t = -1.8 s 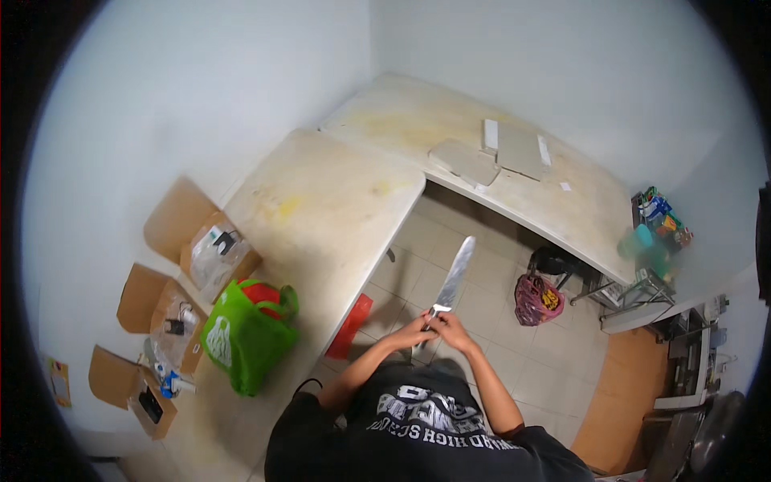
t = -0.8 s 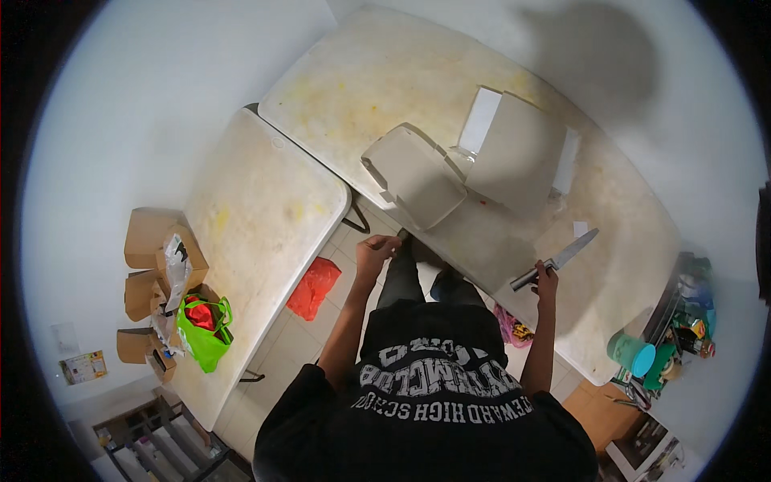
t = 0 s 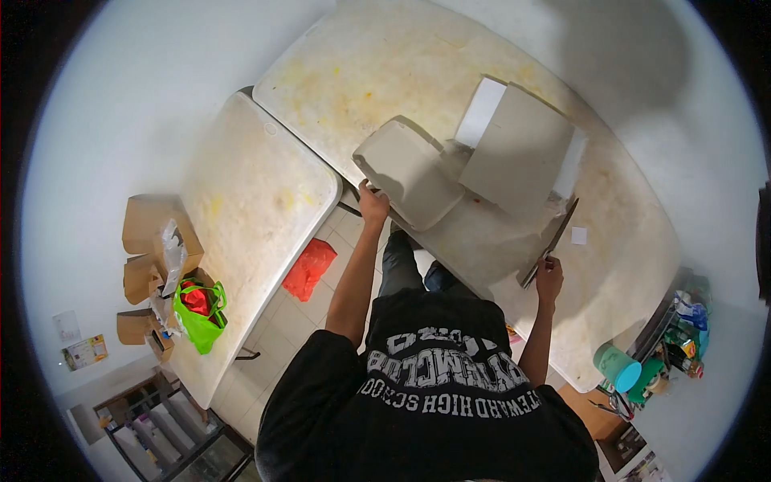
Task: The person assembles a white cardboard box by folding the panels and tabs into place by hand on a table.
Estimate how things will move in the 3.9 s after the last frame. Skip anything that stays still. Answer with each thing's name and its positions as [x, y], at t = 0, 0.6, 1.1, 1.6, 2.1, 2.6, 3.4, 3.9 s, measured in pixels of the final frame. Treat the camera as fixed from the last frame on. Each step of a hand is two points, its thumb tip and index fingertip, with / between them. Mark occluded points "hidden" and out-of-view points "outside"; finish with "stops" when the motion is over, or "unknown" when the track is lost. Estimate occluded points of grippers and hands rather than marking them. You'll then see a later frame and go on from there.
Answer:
small white cardboard clamshell box: [408, 172] [405, 198] [435, 198] [441, 193] [440, 194] [439, 195] [445, 192] [458, 187]
left hand: [383, 190]/[363, 175] [361, 199]/[342, 179] [412, 233]/[403, 227] [409, 237]/[401, 229] [410, 238]/[402, 228] [407, 237]/[400, 228] [394, 237]/[398, 219] [417, 241]/[412, 223]
right hand: [542, 256]/[545, 257] [445, 232]/[456, 225] [471, 188]/[482, 179] [494, 178]/[495, 169] [497, 179]/[496, 169] [497, 177]/[495, 168] [515, 175]/[507, 167] [504, 180]/[507, 171]

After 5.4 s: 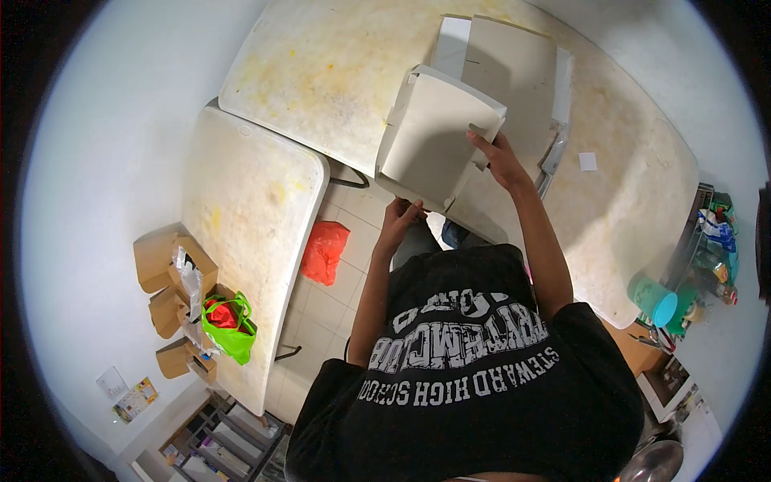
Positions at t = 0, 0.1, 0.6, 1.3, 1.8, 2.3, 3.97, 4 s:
small white cardboard clamshell box: [438, 137] [439, 135] [439, 152] [450, 154] [421, 155] [418, 162] [415, 168] [415, 168]
left hand: [418, 198]/[418, 194] [420, 200]/[417, 193] [383, 158]/[381, 146] [394, 158]/[388, 152] [378, 156]/[374, 153] [380, 140]/[382, 126] [382, 161]/[386, 149] [382, 161]/[385, 150]
right hand: [468, 131]/[467, 120] [469, 130]/[467, 121] [475, 137]/[469, 130] [498, 124]/[491, 120] [460, 135]/[456, 130] [453, 145]/[457, 134] [448, 150]/[450, 131] [449, 150]/[450, 131]

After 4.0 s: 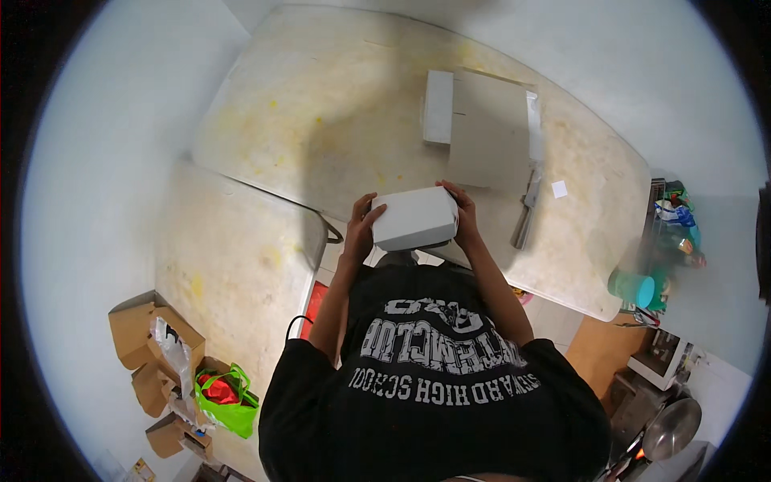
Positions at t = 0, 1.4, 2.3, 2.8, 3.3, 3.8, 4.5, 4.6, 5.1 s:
small white cardboard clamshell box: [413, 218] [397, 206] [402, 217] [409, 217] [407, 217] [402, 225] [398, 225] [398, 225] [404, 229]
left hand: [380, 215]/[385, 204] [363, 206]/[360, 201] [404, 182]/[416, 158] [407, 175]/[414, 168] [409, 171]/[408, 161] [402, 184]/[408, 182] [396, 183]/[402, 181] [395, 181]/[400, 178] [407, 188]/[408, 186]
right hand: [441, 198]/[441, 180] [433, 197]/[430, 186] [432, 195]/[440, 199] [437, 194]/[438, 200] [432, 188]/[427, 185] [426, 191]/[427, 188] [425, 194]/[421, 195] stops

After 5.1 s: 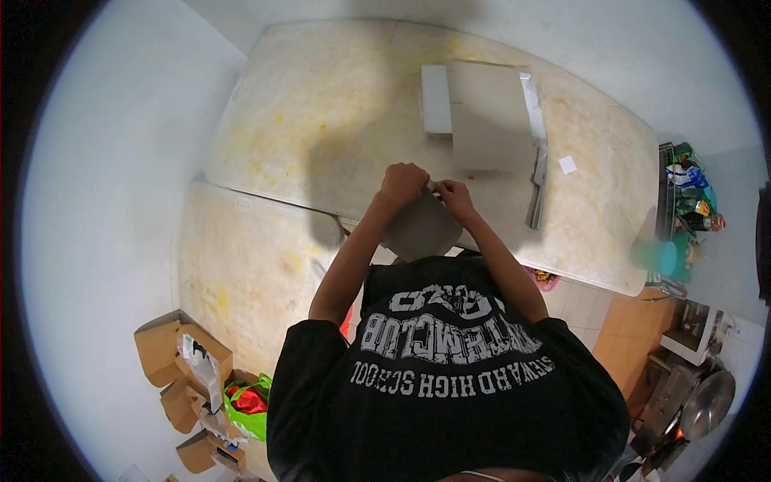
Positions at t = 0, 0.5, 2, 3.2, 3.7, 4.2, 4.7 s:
small white cardboard clamshell box: [418, 223] [413, 218] [413, 224] [388, 188] [385, 202] [390, 211] [393, 212]
left hand: [415, 182]/[417, 180] [405, 167]/[409, 165] [430, 181]/[433, 174] [420, 194]/[415, 184] [417, 199]/[412, 192] [424, 204]/[415, 195] [421, 207]/[414, 194]
right hand: [435, 181]/[432, 185] [430, 183]/[429, 182] [424, 190]/[423, 183] [432, 182]/[432, 183] [428, 202]/[428, 195] [434, 203]/[430, 197] [435, 204]/[431, 198]

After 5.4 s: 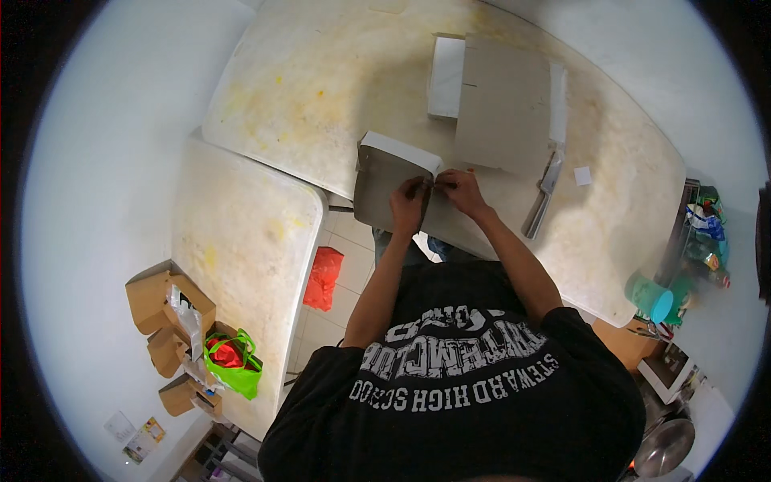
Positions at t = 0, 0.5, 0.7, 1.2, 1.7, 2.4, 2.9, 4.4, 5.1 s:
small white cardboard clamshell box: [394, 181] [394, 185] [393, 187] [388, 193] [387, 193] [405, 193] [402, 194] [383, 172] [389, 174]
left hand: [425, 183]/[423, 177] [425, 186]/[421, 178] [429, 187]/[425, 179] [427, 185]/[423, 181] [421, 176]/[419, 167] [426, 175]/[422, 164] [424, 174]/[415, 162] [416, 173]/[419, 162] [428, 180]/[424, 160]
right hand: [440, 185]/[436, 179] [444, 189]/[438, 182] [444, 188]/[436, 180] [434, 184]/[430, 177] [428, 176]/[426, 166] [435, 170]/[435, 163] [433, 171]/[436, 167] [420, 171]/[422, 147] [427, 168]/[432, 141]

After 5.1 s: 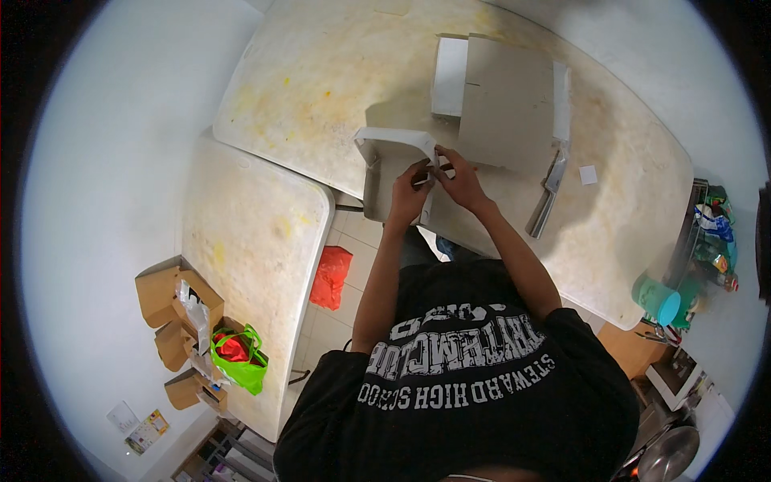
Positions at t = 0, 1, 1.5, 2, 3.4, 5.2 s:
small white cardboard clamshell box: [394, 172] [401, 155] [391, 150] [383, 147] [400, 141] [403, 133]
left hand: [432, 179]/[428, 159] [415, 175]/[355, 149] [387, 171]/[346, 148] [353, 170]/[334, 154] [385, 182]/[364, 154] [430, 179]/[432, 165]
right hand: [431, 166]/[436, 140] [420, 184]/[418, 187] [413, 198]/[411, 204] [436, 164]/[433, 168] [424, 161]/[435, 136] [447, 155]/[455, 135]

